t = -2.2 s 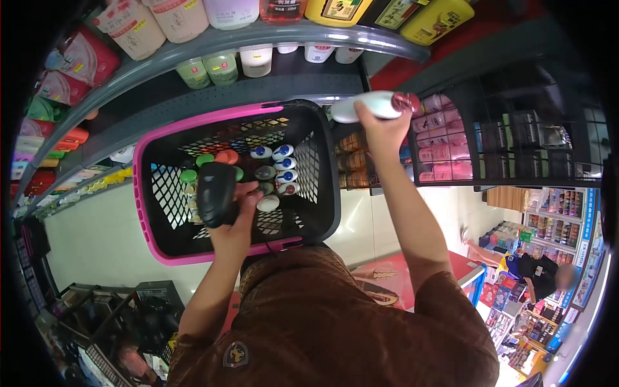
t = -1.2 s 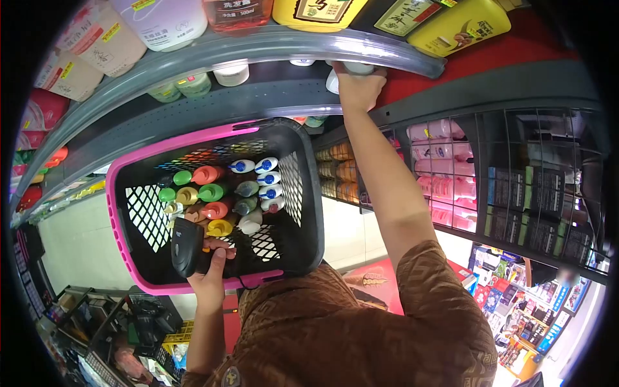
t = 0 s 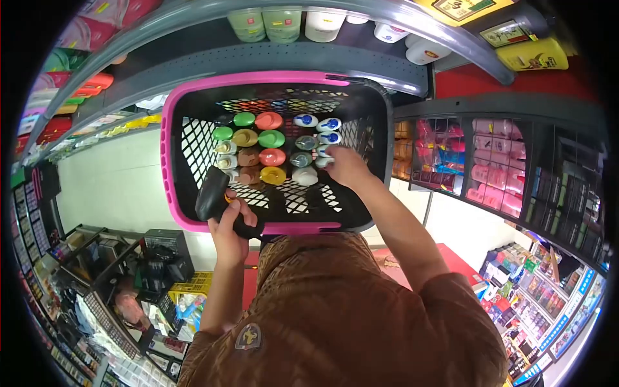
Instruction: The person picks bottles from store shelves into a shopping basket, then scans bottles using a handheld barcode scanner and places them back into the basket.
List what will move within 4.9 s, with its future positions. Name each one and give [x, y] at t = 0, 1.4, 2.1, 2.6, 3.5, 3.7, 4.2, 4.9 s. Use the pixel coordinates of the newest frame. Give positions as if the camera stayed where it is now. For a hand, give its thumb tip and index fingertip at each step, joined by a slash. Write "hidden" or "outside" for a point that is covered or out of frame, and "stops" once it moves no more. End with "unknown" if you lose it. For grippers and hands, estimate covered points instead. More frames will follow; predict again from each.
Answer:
black handheld barcode scanner: [217, 196] [267, 270] [272, 290] [269, 276] [263, 199] [251, 217] [262, 209] [289, 196]
white bottle with red pump: [325, 162] [332, 195] [347, 216] [363, 206] [335, 180] [326, 187] [334, 210] [362, 198]
left hand: [235, 204]/[234, 193] [291, 260]/[283, 238] [275, 315]/[275, 294] [278, 305]/[277, 286] [299, 245]/[294, 200] [295, 267]/[295, 218] [288, 264]/[289, 208] [315, 240]/[315, 194]
right hand: [329, 163]/[333, 156] [358, 223]/[327, 190] [392, 234]/[322, 211] [413, 222]/[343, 192] [374, 235]/[379, 183] [366, 245]/[373, 191] [403, 192]/[398, 153] [419, 182]/[414, 177]

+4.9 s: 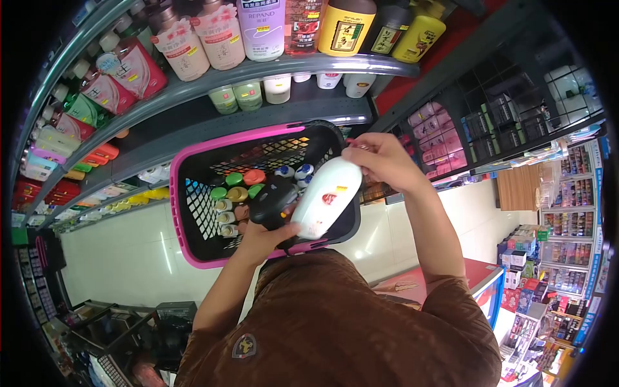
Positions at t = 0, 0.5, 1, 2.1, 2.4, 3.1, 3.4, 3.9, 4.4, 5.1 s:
black handheld barcode scanner: [272, 201] [250, 214] [246, 218] [228, 228] [209, 236] [182, 241] [199, 225] [248, 213] [241, 204] [278, 201]
white bottle with red pump: [328, 196] [364, 98] [362, 93] stops
white bottle with blue pump and red logo: hidden [308, 189] [308, 189] [308, 189] [307, 192] [305, 197] [303, 197] [310, 230] [348, 192] [350, 195]
left hand: [298, 231]/[291, 198] [275, 229]/[268, 214] [271, 230]/[262, 217] [251, 238]/[244, 228] [229, 244]/[224, 238] [200, 252]/[196, 244] [215, 239]/[215, 228] [277, 243]/[268, 211] [264, 206]/[259, 197] [319, 214]/[301, 194]
right hand: [347, 154]/[349, 159] [372, 91]/[381, 87] [366, 76]/[371, 69] [320, 148]/[327, 144] [293, 208]/[297, 202] [311, 196]/[312, 191] [322, 192]/[330, 193] [365, 196]/[365, 213] [391, 158]/[382, 158] [375, 174]/[342, 155]

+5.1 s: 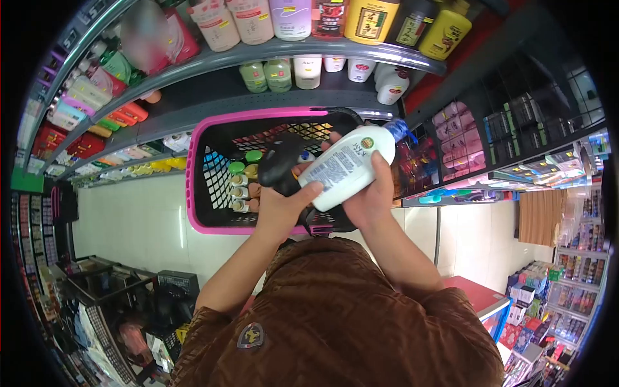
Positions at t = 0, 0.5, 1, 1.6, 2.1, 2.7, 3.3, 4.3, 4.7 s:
black handheld barcode scanner: [280, 164] [321, 222] [338, 223] [307, 167] [294, 171] [322, 185] [313, 166] [267, 202] [255, 201]
white bottle with blue pump and red logo: [350, 165] [389, 185] [400, 185] [375, 174] [337, 174] [363, 185] [368, 86] [363, 79] [366, 77]
left hand: [318, 184]/[304, 163] [323, 254]/[322, 224] [335, 247]/[335, 222] [335, 212]/[327, 166] [310, 206]/[313, 174] [337, 217]/[333, 183] [324, 192]/[321, 183] [285, 224]/[281, 215] [271, 222]/[268, 216]
right hand: [381, 150]/[352, 131] [427, 162]/[374, 148] [435, 162]/[386, 151] [408, 150]/[369, 143] [363, 149]/[355, 147] [390, 157]/[388, 164] [371, 79]/[380, 85] [368, 58]/[373, 49] [345, 116]/[345, 117]

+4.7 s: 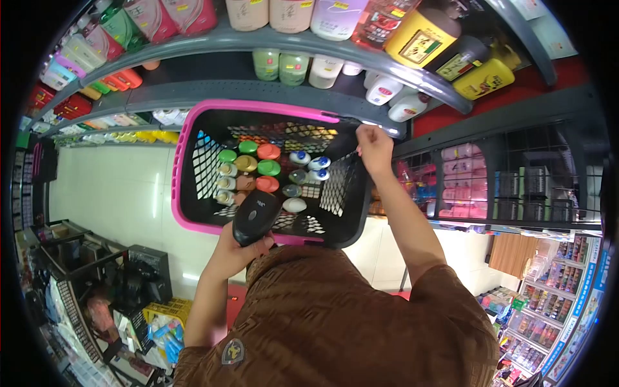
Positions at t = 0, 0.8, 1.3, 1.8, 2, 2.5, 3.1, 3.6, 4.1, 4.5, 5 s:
black handheld barcode scanner: [255, 217] [206, 211] [253, 176] [343, 249] [356, 254] [320, 269] [268, 259] [273, 222] [281, 220] [233, 196] [231, 221]
white bottle with blue pump and red logo: [318, 175] [315, 175] [337, 197] [375, 213] [399, 216] [397, 231] [361, 245] [322, 228] [332, 234] [404, 119] [385, 102]
left hand: [272, 243]/[268, 234] [212, 233]/[213, 216] [275, 206]/[273, 179] [353, 254]/[362, 224] [365, 273]/[368, 242] [315, 300]/[314, 274] [268, 296]/[273, 269] [286, 277]/[298, 228] [287, 267]/[302, 219] [263, 220]/[253, 210] [263, 235]/[251, 225]
right hand: [360, 131]/[358, 131] [320, 176]/[323, 170] [391, 191]/[386, 196] [403, 198]/[378, 190] [427, 208]/[394, 186] [429, 225]/[390, 196] [398, 250]/[353, 207] [345, 222]/[342, 202] [373, 201]/[368, 209] [416, 116]/[424, 113] [391, 88]/[405, 84]

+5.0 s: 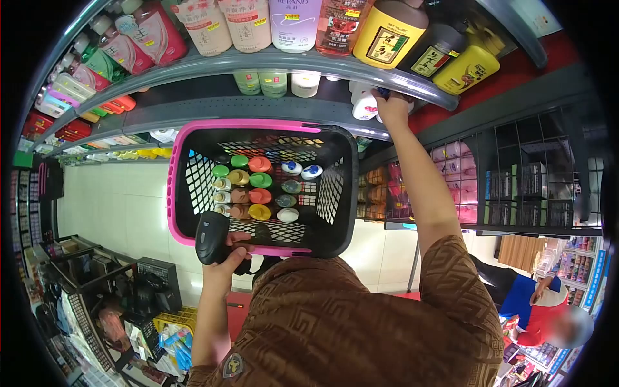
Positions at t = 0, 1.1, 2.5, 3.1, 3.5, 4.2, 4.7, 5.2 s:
black handheld barcode scanner: [213, 239] [219, 226] [240, 211] [244, 232] [242, 233] [207, 205] [235, 241] [256, 296]
white bottle with blue pump and green logo: [311, 172] [311, 172] [306, 171] [317, 211] [319, 214] [257, 236] [287, 223] [325, 248]
left hand: [243, 251]/[231, 242] [239, 245]/[238, 222] [256, 226]/[256, 218] [252, 246]/[252, 241] [248, 248]/[250, 242] [229, 238]/[230, 213] [256, 262]/[244, 237] [260, 320]/[263, 292]
right hand: [371, 91]/[387, 85] [363, 129]/[370, 130] [306, 169]/[306, 168] [329, 213]/[332, 204] [327, 220]/[331, 211] [311, 218]/[305, 213] [278, 218]/[303, 202] [353, 243]/[311, 203]

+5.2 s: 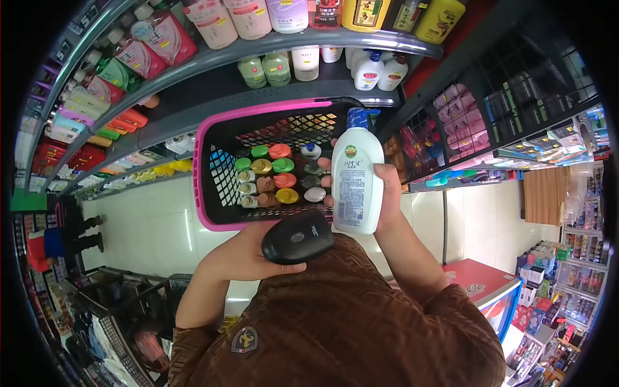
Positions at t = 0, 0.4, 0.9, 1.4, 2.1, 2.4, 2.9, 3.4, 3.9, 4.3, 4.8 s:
black handheld barcode scanner: [297, 238] [313, 235] [261, 217] [213, 181] [225, 180] [226, 201] [228, 225] [234, 216] [229, 210] [213, 205] [203, 206]
white bottle with blue pump and green logo: [357, 178] [365, 184] [328, 185] [267, 174] [313, 134] [335, 73] [336, 61] [333, 61] stops
left hand: [304, 263]/[304, 235] [318, 258]/[316, 233] [272, 245]/[274, 221] [233, 221]/[229, 178] [243, 198]/[239, 176] [242, 213]/[240, 199] [246, 232]/[242, 223] [251, 223]/[247, 217] [241, 220]/[238, 214] [219, 218]/[219, 209] [206, 221]/[207, 212]
right hand: [382, 162]/[336, 143] [399, 173]/[344, 150] [344, 173]/[296, 156] [234, 163]/[263, 150] [328, 113]/[336, 114] [334, 66]/[350, 65] [332, 39]/[343, 34] [331, 38]/[339, 36] [306, 95]/[309, 94] [311, 156]/[318, 146] [309, 148]/[314, 141]

